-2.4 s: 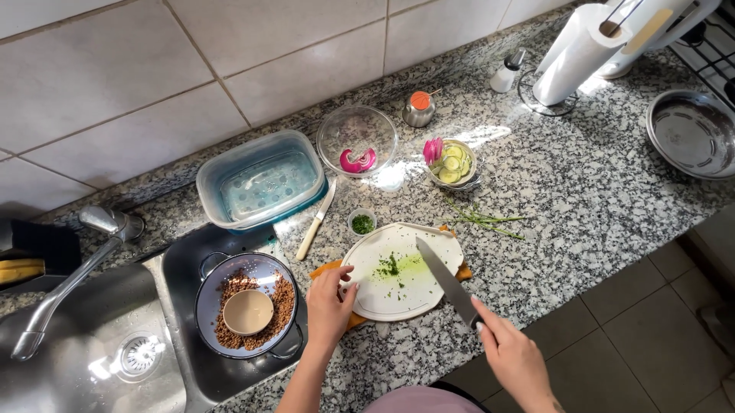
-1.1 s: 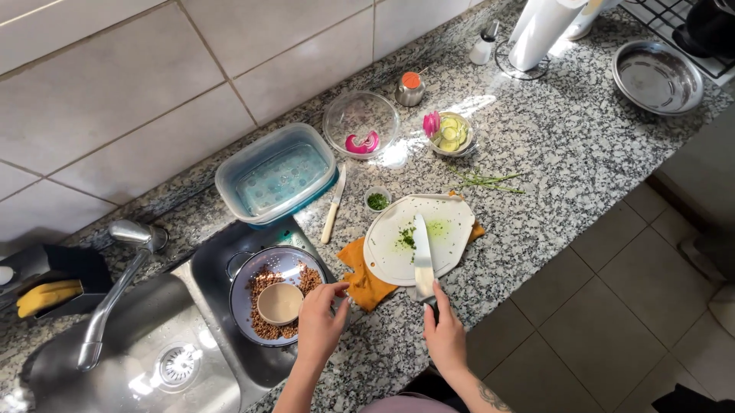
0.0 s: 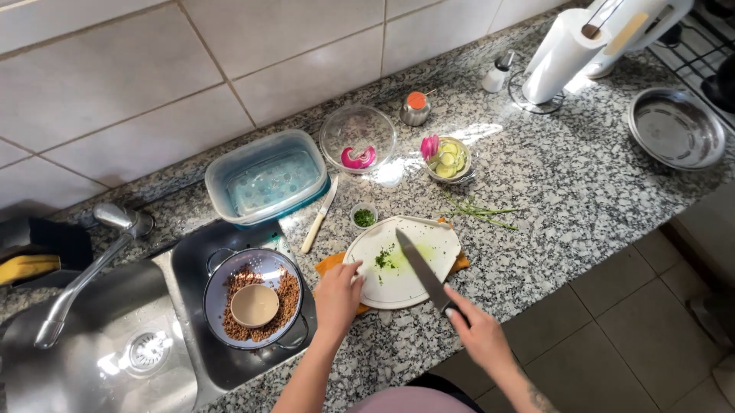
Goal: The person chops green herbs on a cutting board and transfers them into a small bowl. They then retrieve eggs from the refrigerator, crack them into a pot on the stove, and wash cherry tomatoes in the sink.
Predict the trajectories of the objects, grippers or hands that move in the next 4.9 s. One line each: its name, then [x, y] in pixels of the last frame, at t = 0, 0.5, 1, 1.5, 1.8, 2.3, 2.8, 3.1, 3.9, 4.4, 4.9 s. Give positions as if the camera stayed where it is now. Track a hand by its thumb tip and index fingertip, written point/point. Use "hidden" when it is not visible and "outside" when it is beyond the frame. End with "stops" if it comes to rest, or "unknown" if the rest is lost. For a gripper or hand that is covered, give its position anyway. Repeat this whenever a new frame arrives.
large chef's knife with black handle: [431, 285] [428, 275] [425, 287] [413, 294] [422, 295] [414, 271] [412, 267] [420, 276] [447, 284] [427, 286] [452, 286]
chopped green herbs: [384, 260] [386, 263] [383, 265] [377, 266] [384, 253] [362, 215] stops
left hand: [361, 277]/[360, 263] [371, 273]/[368, 264] [383, 268]/[370, 265] [380, 260]/[374, 261] [358, 249]/[360, 233] [345, 262]/[388, 241] [343, 240]/[375, 218] [340, 240]/[373, 214] [367, 231]/[366, 217] [351, 266]/[355, 256] [378, 282]/[367, 267]
right hand: [451, 314]/[447, 288] [462, 291]/[445, 272] [456, 312]/[443, 290] [439, 319]/[428, 293] [441, 309]/[432, 286] [421, 274]/[413, 252] [425, 275]/[415, 253] [439, 286]/[429, 265] [471, 307]/[464, 284] [459, 300]/[442, 280] [477, 312]/[469, 288]

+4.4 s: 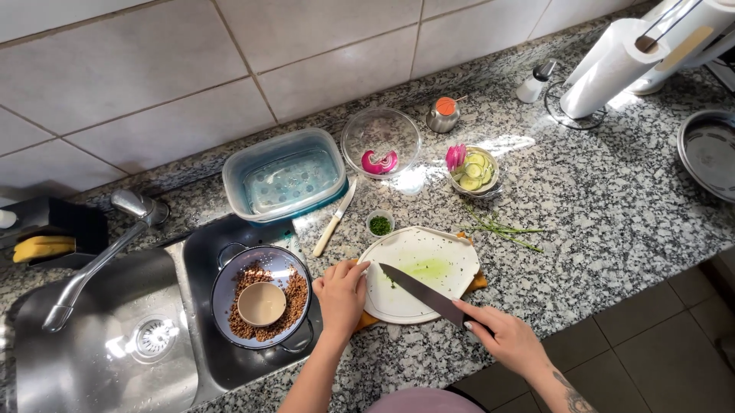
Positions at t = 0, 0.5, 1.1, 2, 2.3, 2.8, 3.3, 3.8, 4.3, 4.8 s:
large chef's knife with black handle: [440, 304] [467, 307] [432, 320] [426, 286] [436, 295] [443, 282] [432, 295] stops
chopped green herbs: [380, 225] [380, 225] [380, 225] [380, 225] [380, 225] [379, 225] [392, 251] [404, 298] [407, 301] [370, 351]
small clear plastic cup: [380, 224] [380, 224] [380, 224] [380, 224] [380, 224] [380, 223] [392, 247] [404, 290] [408, 295] [371, 349]
left hand: [363, 276]/[367, 265] [389, 295]/[379, 278] [391, 282]/[381, 281] [362, 259]/[399, 248] [361, 243]/[387, 222] [382, 238]/[379, 199] [405, 263]/[378, 212] [419, 314]/[386, 255] [418, 327]/[388, 259] [381, 376]/[358, 323]
right hand: [474, 324]/[456, 300] [492, 339]/[485, 312] [463, 345]/[449, 320] [442, 301]/[433, 276] [455, 308]/[445, 283] [453, 326]/[448, 299] [438, 305]/[433, 282] [452, 305]/[419, 301] [459, 293]/[421, 285] [422, 347]/[423, 333]

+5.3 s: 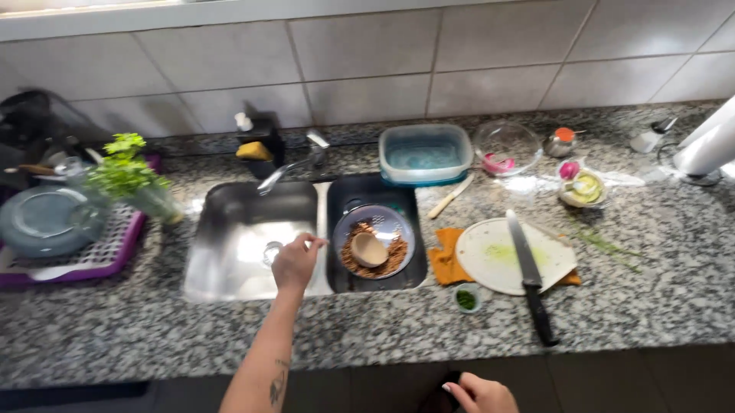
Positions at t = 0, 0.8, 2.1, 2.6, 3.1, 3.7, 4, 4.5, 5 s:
white cabinet door: hidden [409, 401] outside outside [384, 396] hidden hidden hidden hidden
clear bottle of cooking oil: hidden hidden hidden outside outside outside [531, 386] [514, 349] [511, 343]
yellow bottle cap: hidden hidden hidden [346, 402] [376, 393] [450, 374] [420, 313] [390, 321] [379, 321]
left hand: [323, 241]/[315, 245] outside [409, 353]/[404, 342] [375, 388]/[367, 378] outside [457, 381]/[451, 367] [431, 320]/[423, 321] [396, 322]/[392, 327] [384, 322]/[382, 326]
right hand: [449, 384]/[472, 396] outside outside unknown

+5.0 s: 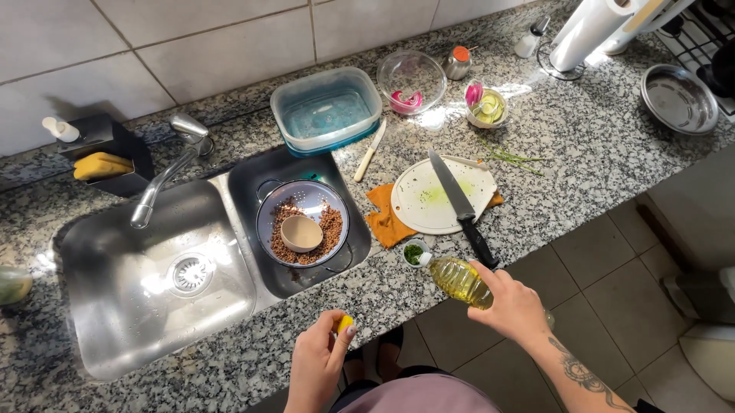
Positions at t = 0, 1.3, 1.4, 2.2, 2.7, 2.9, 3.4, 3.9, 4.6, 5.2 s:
clear bottle of cooking oil: [465, 283] [466, 274] [468, 273] [470, 280] [454, 299] [444, 305] [455, 304] [495, 277] [609, 156] [559, 72]
yellow bottle cap: [345, 324] [344, 334] [344, 334] [352, 333] [392, 286] [418, 276] [424, 275] [477, 236] [622, 105] [610, 22]
left hand: [352, 325]/[349, 325] [351, 333]/[348, 334] [352, 333]/[348, 334] [358, 333]/[355, 329] [393, 293]/[396, 270] [419, 283]/[417, 264] [430, 283]/[409, 279] [476, 245]/[463, 234] [613, 177]/[611, 116] [621, 165]/[558, 146]
right hand: [474, 309]/[474, 263] [475, 301]/[476, 254] [477, 301]/[479, 255] [475, 308]/[479, 260] [444, 317]/[454, 269] [436, 326]/[445, 276] [448, 325]/[457, 274] [492, 296]/[504, 247] [621, 158]/[608, 125] [579, 107]/[587, 92]

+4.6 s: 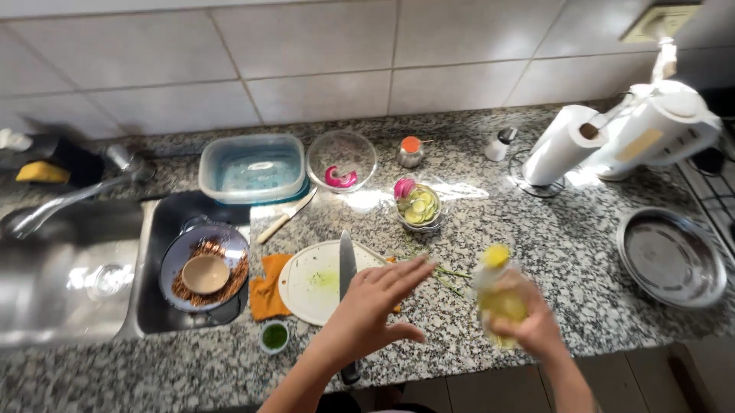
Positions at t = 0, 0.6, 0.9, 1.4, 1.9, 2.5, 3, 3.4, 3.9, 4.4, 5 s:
small clear plastic cup: [273, 337] [273, 337] [273, 337] [273, 337] [273, 337] [268, 336] [279, 335] [281, 334] [280, 335] [259, 328] outside
small round plastic lid: [363, 200] [363, 200] [363, 200] [359, 200] [330, 255] [285, 329] [271, 333] [273, 333] [272, 335] [248, 328] outside
clear bottle of cooking oil: [502, 304] [507, 188] [507, 188] [507, 188] [507, 188] [507, 188] [507, 188] [507, 188] [507, 188] [507, 188] hidden
yellow bottle cap: [496, 256] [542, 154] [542, 154] [542, 154] [542, 154] [542, 154] [542, 154] [542, 154] [542, 154] hidden hidden
left hand: [424, 342]/[435, 271] [416, 335]/[407, 279] [420, 316]/[394, 312] [252, 406]/[253, 389] [227, 358]/[240, 340] [239, 338]/[245, 328] [252, 341]/[253, 327] [258, 340]/[258, 327] [256, 326]/[260, 326] [230, 330]/[239, 322] outside
right hand: [482, 317]/[499, 270] [465, 240]/[489, 225] [373, 279]/[370, 283] [353, 209]/[366, 189] [325, 246]/[328, 243] [289, 331]/[298, 322] [277, 332]/[292, 332] [275, 323]/[281, 321] [273, 322]/[277, 320] [245, 326]/[246, 319] outside

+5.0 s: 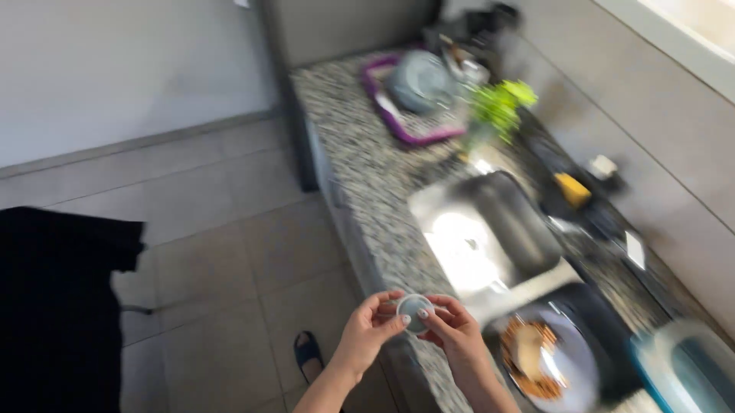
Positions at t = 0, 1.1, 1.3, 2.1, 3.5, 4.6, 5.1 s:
small clear plastic cup: [415, 315] outside outside outside [118, 44] [157, 32] [164, 103]
small round plastic lid: [415, 313] outside outside outside [106, 27] [146, 16] [154, 87]
dark grey refrigerator door: [287, 115] [287, 115] outside outside [148, 18] outside outside
left hand: [408, 317]/[404, 296] outside outside outside [96, 26]/[114, 27] [133, 15]/[156, 19] [147, 85]/[162, 87]
right hand: [422, 313]/[423, 304] outside outside outside outside [144, 74]/[144, 87] [78, 14]/[82, 18]

